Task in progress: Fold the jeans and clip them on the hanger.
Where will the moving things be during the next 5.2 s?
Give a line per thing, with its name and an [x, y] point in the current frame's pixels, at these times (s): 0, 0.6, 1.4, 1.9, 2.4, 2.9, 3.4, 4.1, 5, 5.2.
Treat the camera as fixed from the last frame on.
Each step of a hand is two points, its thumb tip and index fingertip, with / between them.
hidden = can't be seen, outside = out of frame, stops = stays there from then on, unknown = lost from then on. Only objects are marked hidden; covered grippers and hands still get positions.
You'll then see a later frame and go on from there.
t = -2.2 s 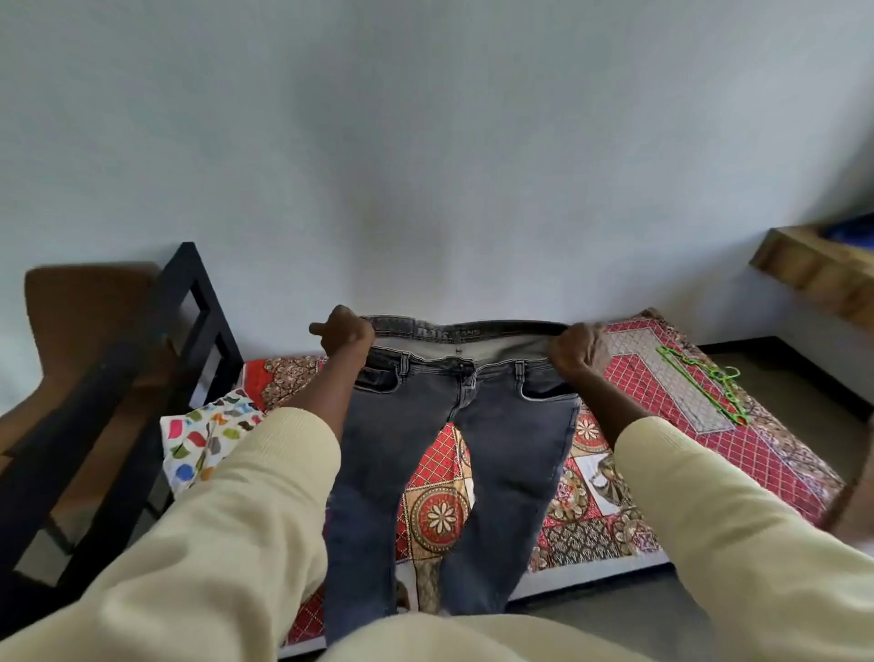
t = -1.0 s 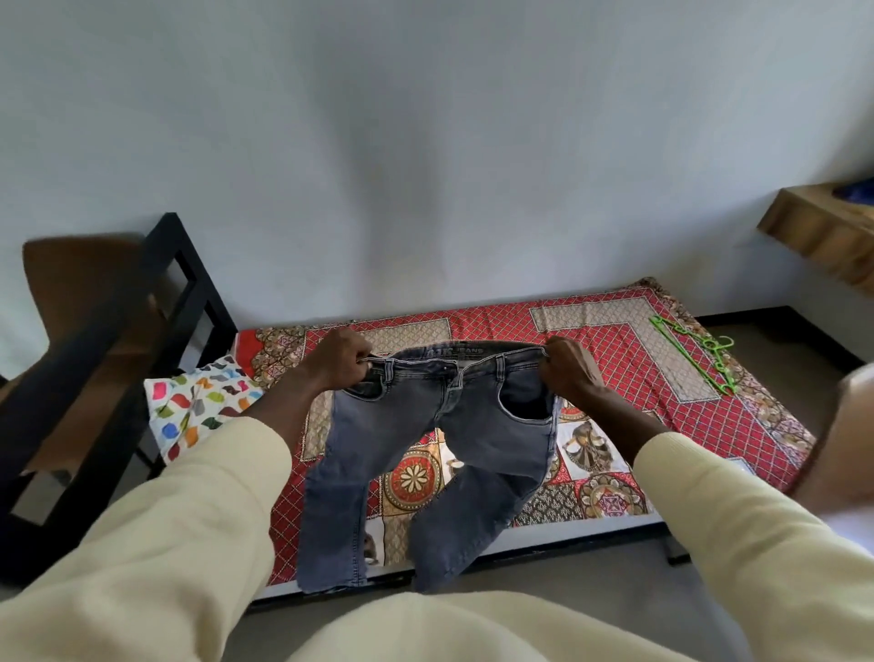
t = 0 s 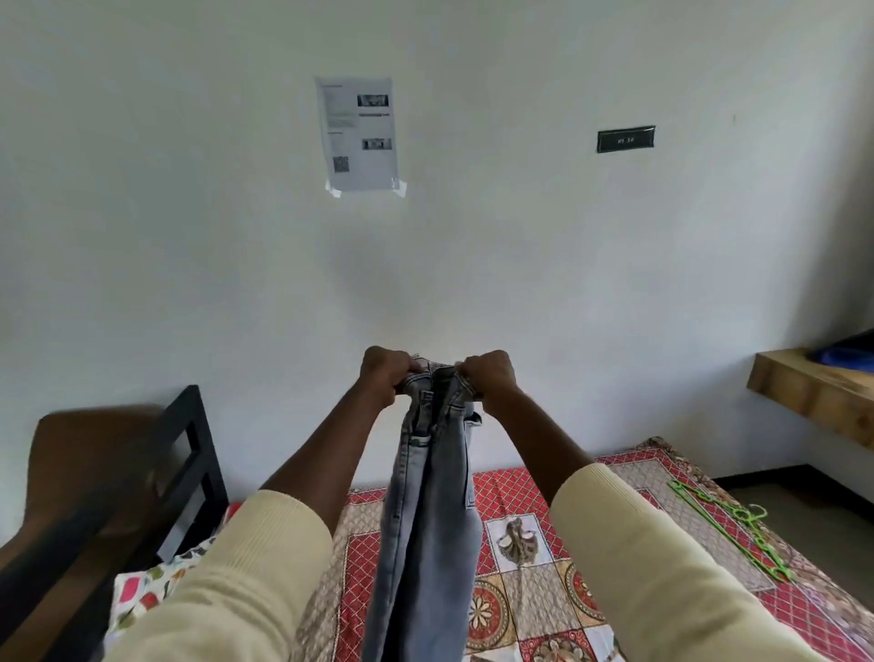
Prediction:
grey-blue jeans: [430, 512] [412, 506] [393, 402] [469, 369] [459, 454] [484, 462] [517, 475] [494, 490] [532, 472] [568, 487]
left hand: [423, 375]/[418, 372] [426, 372]/[422, 351] [381, 214]/[387, 181] [375, 190]/[374, 183] [408, 271]/[412, 242] [457, 306]/[430, 277] [491, 310]/[489, 302] [489, 298]/[491, 284] [476, 319]/[477, 308] [509, 372]/[507, 361]
right hand: [461, 369]/[465, 369] [444, 320]/[415, 361] [472, 265]/[495, 251] [480, 182]/[495, 158] [511, 319]/[511, 305] [472, 334]/[473, 319] [595, 358]/[583, 395] [540, 464]/[526, 456] [596, 424]/[609, 406] [652, 452]/[641, 433]

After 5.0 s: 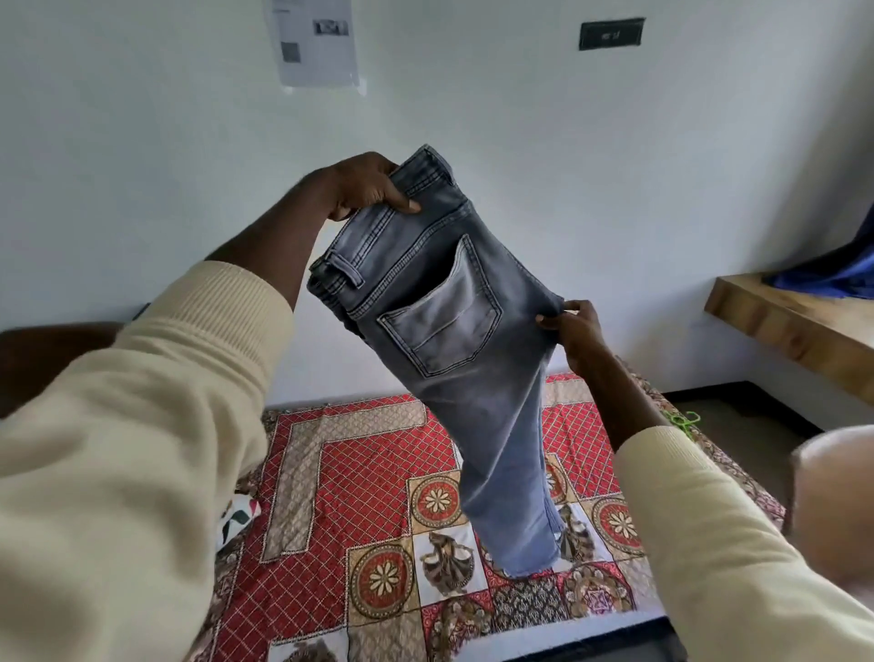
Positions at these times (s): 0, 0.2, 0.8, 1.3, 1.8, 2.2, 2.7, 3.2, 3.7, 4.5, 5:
grey-blue jeans: [471, 369] [505, 383] [504, 395] [393, 502] [397, 504] [404, 511] [431, 504] [445, 492] [442, 497] [439, 497] [429, 463]
left hand: [417, 216]/[419, 206] [450, 272]/[451, 264] [401, 368]/[401, 365] [294, 511]/[266, 523] [326, 524]/[324, 516] [382, 525]/[382, 514] [504, 509]/[504, 489] [510, 487]/[509, 483] [510, 485]/[507, 481] [523, 506]/[501, 494] [472, 436]/[484, 454]
right hand: [537, 327]/[551, 311] [586, 353]/[579, 337] [516, 330]/[515, 330] [382, 470]/[384, 471] [358, 530]/[356, 515] [415, 528]/[418, 514] [542, 506]/[548, 495] [571, 490]/[568, 490] [559, 487]/[566, 485] [563, 487]/[567, 486] [476, 456]/[478, 456]

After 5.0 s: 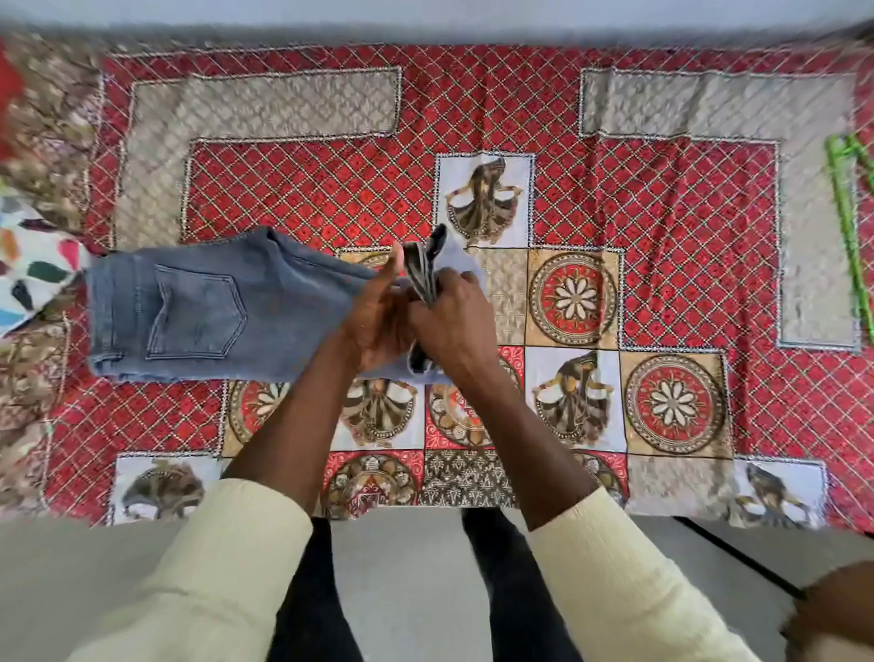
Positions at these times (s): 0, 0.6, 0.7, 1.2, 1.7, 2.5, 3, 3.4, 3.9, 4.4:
grey-blue jeans: [294, 311] [231, 312] [236, 314] [220, 313] [229, 310] [235, 313] [230, 313] [349, 325] [548, 333] [547, 332]
left hand: [419, 253]/[444, 291] [89, 280]/[96, 299] [93, 290]/[93, 303] [89, 301]/[69, 277] [161, 271]/[165, 271] [179, 313]/[162, 278] [233, 356]/[205, 301] [346, 382]/[328, 314] [552, 360]/[529, 315] [528, 356]/[495, 302]
right hand: [420, 303]/[429, 296] [218, 337]/[251, 310] [219, 337]/[254, 305] [242, 317]/[258, 286] [324, 286]/[325, 274] [317, 326]/[335, 336] [306, 314]/[318, 303] [456, 327]/[463, 323] [666, 354]/[689, 339] [608, 365]/[642, 335]

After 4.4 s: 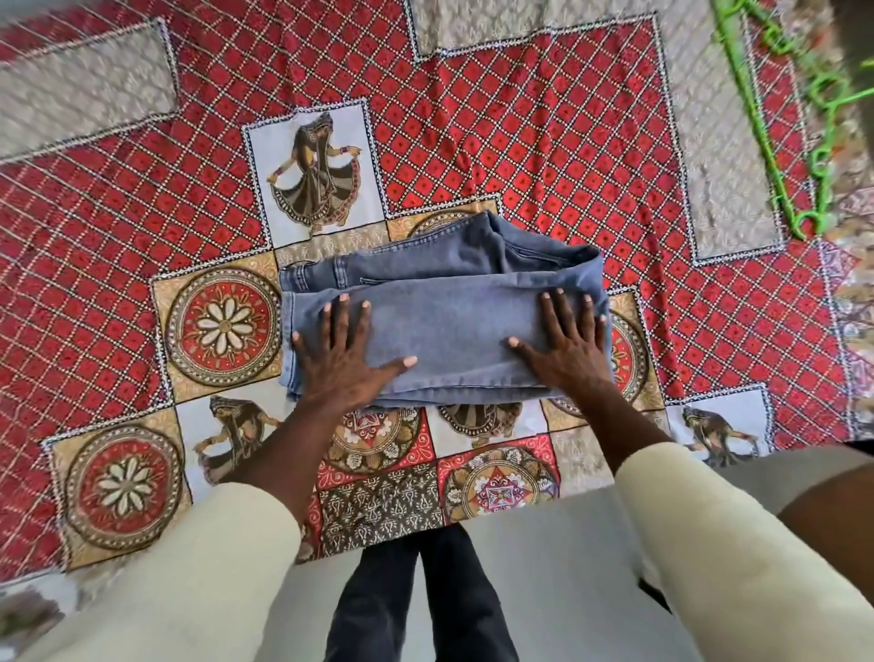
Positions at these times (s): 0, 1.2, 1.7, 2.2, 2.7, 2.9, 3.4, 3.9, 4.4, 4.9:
grey-blue jeans: [444, 314] [427, 301] [427, 301] [427, 301] [427, 301] [427, 301] [434, 313] [428, 317] [371, 315] [345, 322]
green plastic hanger: [792, 109] outside [817, 132] [751, 208] [615, 314] [614, 313] [634, 297] [599, 310] [460, 310] [427, 346]
left hand: [413, 356]/[364, 298] [651, 234]/[646, 182] [647, 212]/[650, 178] [556, 256]/[557, 239] [560, 325]/[561, 318] [602, 336]/[589, 332] [601, 323]/[563, 297] [566, 305]/[548, 293] [346, 347]/[346, 345] [238, 336]/[252, 321]
right hand: [513, 340]/[549, 293] [771, 230]/[802, 195] unknown

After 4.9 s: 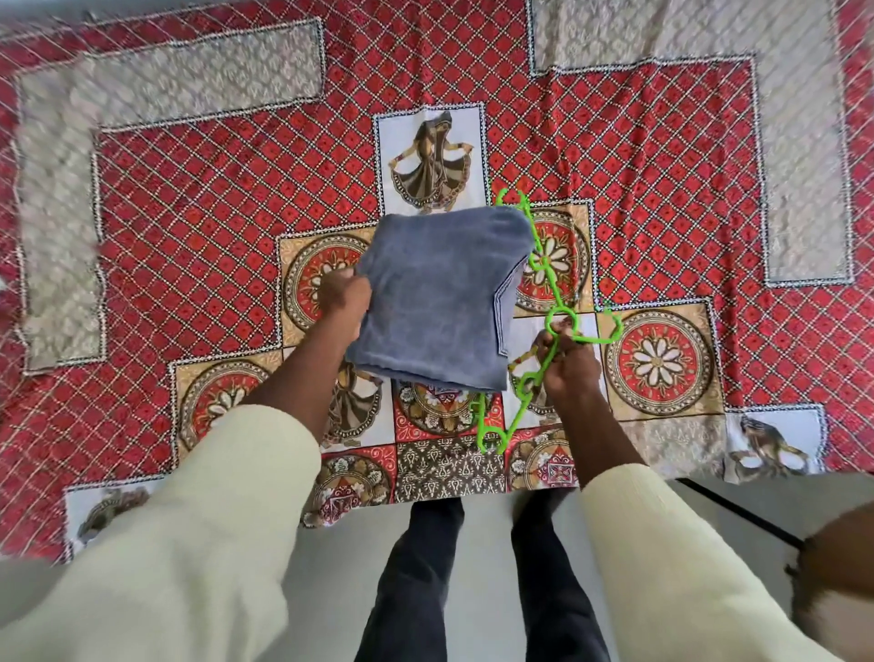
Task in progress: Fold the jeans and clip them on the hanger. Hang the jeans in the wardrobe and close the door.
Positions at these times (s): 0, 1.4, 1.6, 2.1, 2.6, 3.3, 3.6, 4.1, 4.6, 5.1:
grey-blue jeans: [440, 298] [479, 375] outside hidden hidden hidden hidden hidden hidden hidden
green plastic hanger: [539, 317] [609, 467] hidden hidden hidden hidden hidden hidden hidden hidden
left hand: [362, 293]/[373, 282] [398, 355]/[363, 321] [398, 402]/[323, 302] unknown
right hand: [555, 330]/[555, 327] [600, 310]/[607, 350] outside unknown

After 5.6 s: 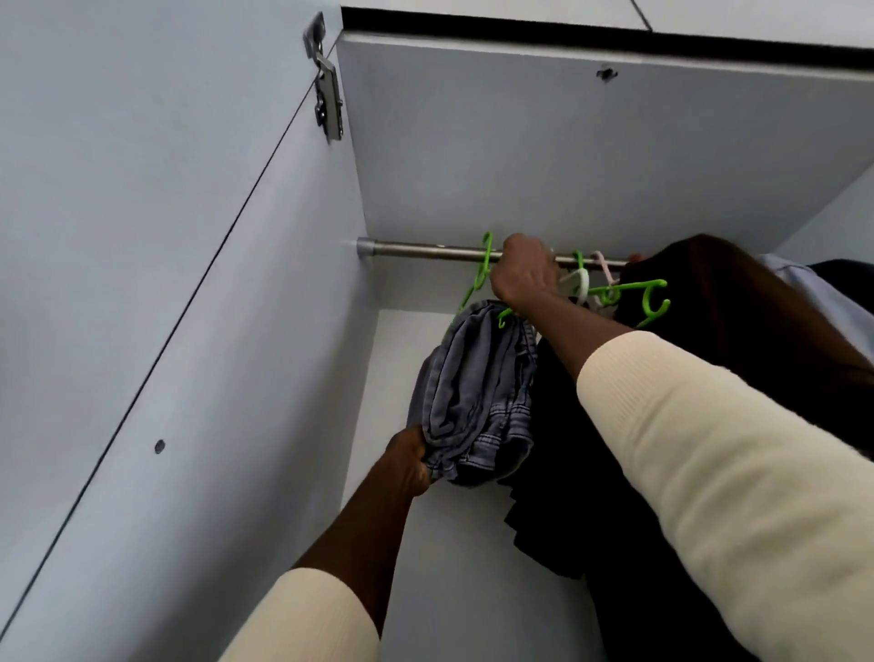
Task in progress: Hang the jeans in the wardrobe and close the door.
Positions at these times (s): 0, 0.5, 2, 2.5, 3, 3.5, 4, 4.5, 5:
grey-blue jeans: [474, 392] [479, 414] [614, 350] hidden hidden hidden hidden hidden hidden
green plastic hanger: [483, 277] [493, 273] [726, 98] hidden hidden hidden hidden hidden hidden
left hand: [439, 423]/[454, 433] [445, 467]/[463, 476] outside unknown
right hand: [512, 262]/[507, 260] [468, 262]/[479, 280] outside unknown

